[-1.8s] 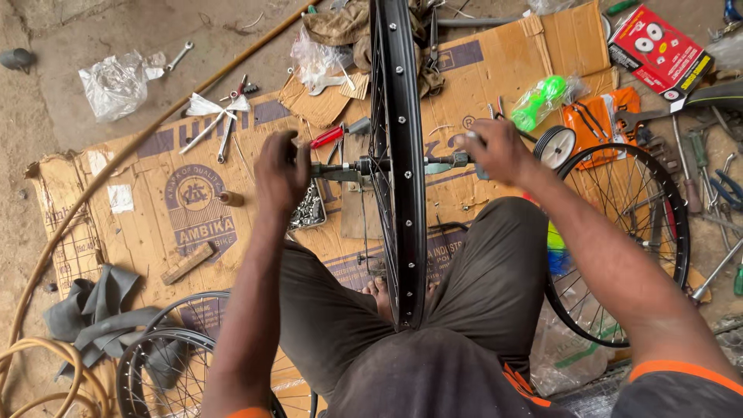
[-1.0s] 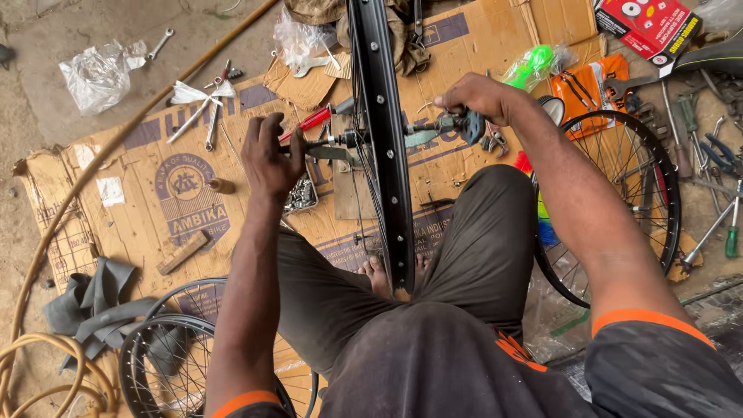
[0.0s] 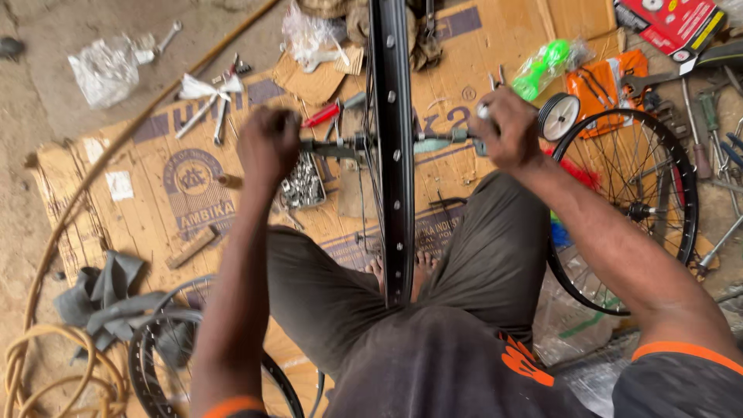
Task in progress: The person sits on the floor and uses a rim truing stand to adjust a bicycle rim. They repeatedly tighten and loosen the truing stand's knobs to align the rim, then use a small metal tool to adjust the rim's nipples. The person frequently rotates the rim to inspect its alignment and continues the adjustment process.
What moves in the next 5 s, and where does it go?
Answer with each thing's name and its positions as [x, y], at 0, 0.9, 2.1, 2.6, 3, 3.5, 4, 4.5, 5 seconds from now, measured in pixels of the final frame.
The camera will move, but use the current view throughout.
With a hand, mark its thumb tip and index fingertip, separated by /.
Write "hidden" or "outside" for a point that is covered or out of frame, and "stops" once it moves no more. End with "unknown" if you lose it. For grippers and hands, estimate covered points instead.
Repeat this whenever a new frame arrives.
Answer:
black spoked bicycle wheel: [392, 142] [392, 142] [388, 130] [376, 123] [357, 115] [344, 118] [344, 123] stops
small round metal spoke key: [483, 111] [471, 138] [464, 68] [418, 179] [405, 165] [403, 170] [397, 169] [396, 189] [401, 228]
blue truing stand knob: [481, 142] hidden hidden [472, 95] stops
left hand: [293, 111]/[291, 112] [306, 112]/[296, 121] [360, 108]/[361, 92] [353, 218]/[357, 212] [341, 161]/[337, 165] [334, 137]/[347, 135] [336, 130]/[350, 125] [338, 132]/[351, 125] [343, 136]/[352, 129]
right hand: [476, 111]/[487, 112] [462, 146]/[479, 141] [463, 67]/[465, 55] [423, 161]/[419, 159] [410, 160]/[409, 155] [401, 172]/[405, 158] [400, 169]/[400, 158] [399, 190]/[394, 180] [403, 246]/[398, 238]

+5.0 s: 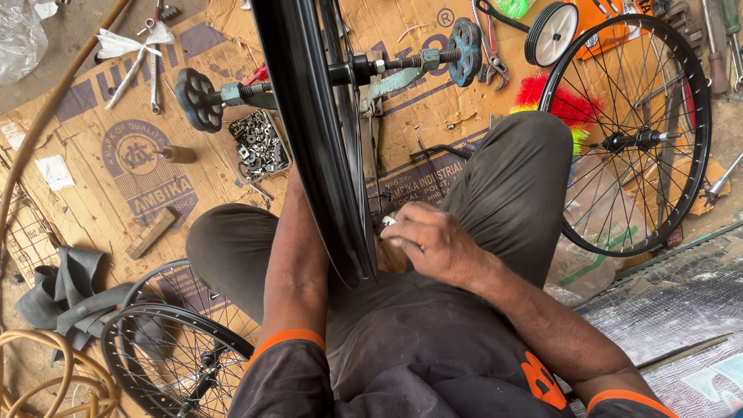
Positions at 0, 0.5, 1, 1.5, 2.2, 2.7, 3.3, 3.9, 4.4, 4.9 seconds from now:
black spoked bicycle wheel: [316, 99] [310, 101] [309, 102] [310, 99] [309, 90] outside [345, 9] [346, 65] [324, 93] [330, 133]
small round metal spoke key: [389, 222] [380, 240] [379, 230] [380, 246] [386, 136] hidden hidden hidden hidden hidden
left hand: [317, 110]/[327, 99] [319, 118]/[326, 107] [319, 119]/[324, 106] [322, 126]/[324, 112] [327, 144]/[323, 128] [348, 161]/[343, 154] [345, 167]/[348, 173] [362, 191]/[353, 186] [338, 225]/[347, 219] [333, 213]/[315, 184]
right hand: [393, 242]/[386, 235] [377, 266]/[379, 253] [376, 262]/[378, 244] [374, 282]/[377, 255] [391, 136]/[390, 118] [368, 152]/[373, 147] [364, 169]/[361, 169] [369, 182]/[365, 176] [341, 225]/[334, 210] [366, 187]/[310, 158]

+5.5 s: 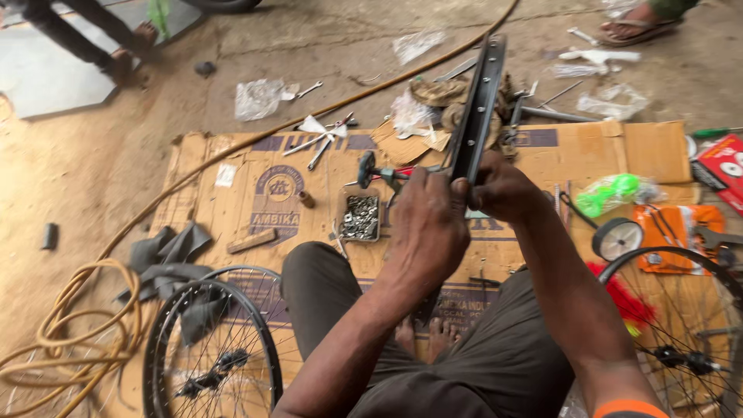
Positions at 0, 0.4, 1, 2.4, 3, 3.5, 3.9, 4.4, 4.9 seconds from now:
black spoked bicycle wheel: [470, 157] [473, 162] [482, 168] [483, 194] [479, 191] [483, 188] [481, 190] [477, 187] [475, 189]
left hand: [462, 181]/[449, 190] [472, 168]/[463, 162] [469, 202]/[466, 188] [486, 180]/[481, 158] [584, 181]/[610, 123] [477, 177]/[478, 155] [477, 174]/[479, 149] [479, 176]/[482, 146] [471, 172]/[474, 141]
right hand: [475, 195]/[455, 189] [479, 185]/[467, 169] [490, 149]/[493, 137] [478, 196]/[487, 167] [520, 196]/[501, 154] [465, 196]/[482, 164] [469, 173]/[485, 186] [484, 196]/[470, 165] [460, 176]/[477, 162]

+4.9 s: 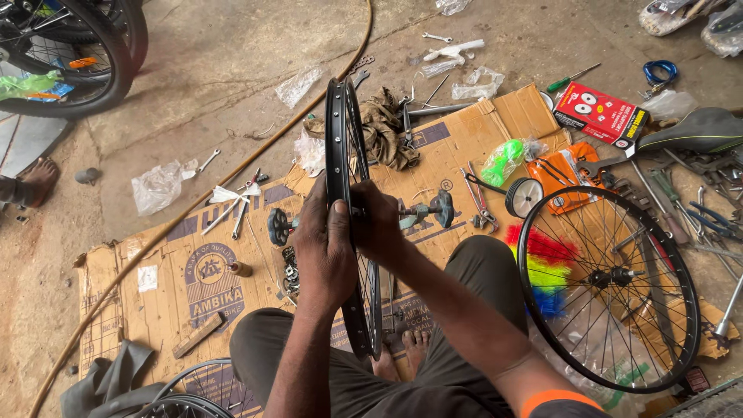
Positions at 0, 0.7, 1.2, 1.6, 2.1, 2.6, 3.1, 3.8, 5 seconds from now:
black spoked bicycle wheel: [352, 215] [355, 214] [351, 221] [344, 231] [346, 227] [350, 227] [360, 232] stops
small round metal spoke key: hidden [347, 208] [361, 200] [363, 205] [365, 212] [368, 220] [369, 217] hidden hidden
left hand: [336, 203]/[331, 174] [326, 196]/[326, 172] [333, 199]/[333, 177] [329, 201]/[316, 176] [314, 202]/[317, 181] [337, 203]/[318, 178] [342, 200]/[326, 177] [332, 157]/[324, 143] [336, 201]/[339, 207]
right hand: [338, 206]/[347, 189] [349, 218]/[350, 202] [363, 209]/[363, 198] [352, 201]/[342, 186] [354, 219]/[344, 181] [345, 217]/[339, 185] [349, 215]/[345, 188] [343, 172]/[342, 155] [419, 59]/[441, 6]

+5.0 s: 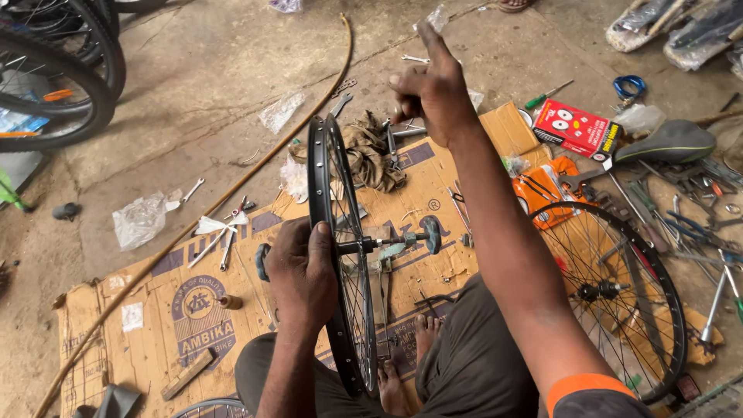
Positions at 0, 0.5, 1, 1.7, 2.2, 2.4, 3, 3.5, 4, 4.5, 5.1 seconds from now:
black spoked bicycle wheel: [342, 250] [344, 248] [346, 244] [334, 244] [339, 241] [341, 240] [337, 232] [336, 223] [337, 227] [335, 245] [337, 245]
left hand: [321, 225]/[324, 231] [322, 225]/[325, 226] [323, 225]/[325, 225] [305, 204]/[315, 222] [306, 206]/[315, 204] [323, 205]/[317, 196] [323, 218]/[319, 208] [327, 224]/[314, 203] [325, 234]/[314, 209] [328, 238]/[316, 212] [324, 244]/[318, 217]
right hand: [393, 89]/[410, 40] [393, 174]/[400, 156] [472, 105]/[459, 82] [334, 234]/[328, 199] [333, 217]/[339, 200] [336, 205]/[352, 210] [348, 218]/[354, 212] [357, 212]/[343, 204] [352, 245]/[334, 214] [344, 251]/[340, 239] [330, 257]/[321, 250]

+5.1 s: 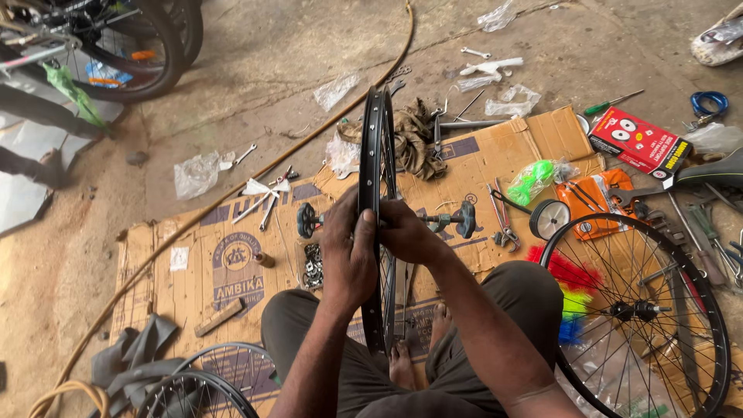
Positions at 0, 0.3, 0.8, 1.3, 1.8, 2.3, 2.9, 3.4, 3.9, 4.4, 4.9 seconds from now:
black spoked bicycle wheel: [376, 218] [375, 217] [375, 221] [380, 218] [379, 223] [377, 216] [385, 234] [390, 239] [392, 243] stops
small round metal spoke key: hidden hidden [386, 221] [393, 222] [418, 242] [433, 253] [410, 277] stops
left hand: [365, 214]/[363, 188] [364, 215]/[362, 189] [365, 211]/[362, 188] [374, 221]/[367, 193] [378, 197]/[378, 173] [354, 288]/[366, 277] [359, 329]/[362, 323] [365, 342]/[366, 331] [376, 368]/[378, 339] stops
right hand: [366, 229]/[359, 221] [378, 231]/[360, 209] [373, 224]/[381, 215] [373, 231]/[378, 213] [397, 225]/[398, 219] [437, 244]/[434, 243] [405, 280]/[410, 280] [407, 274]/[415, 279] stops

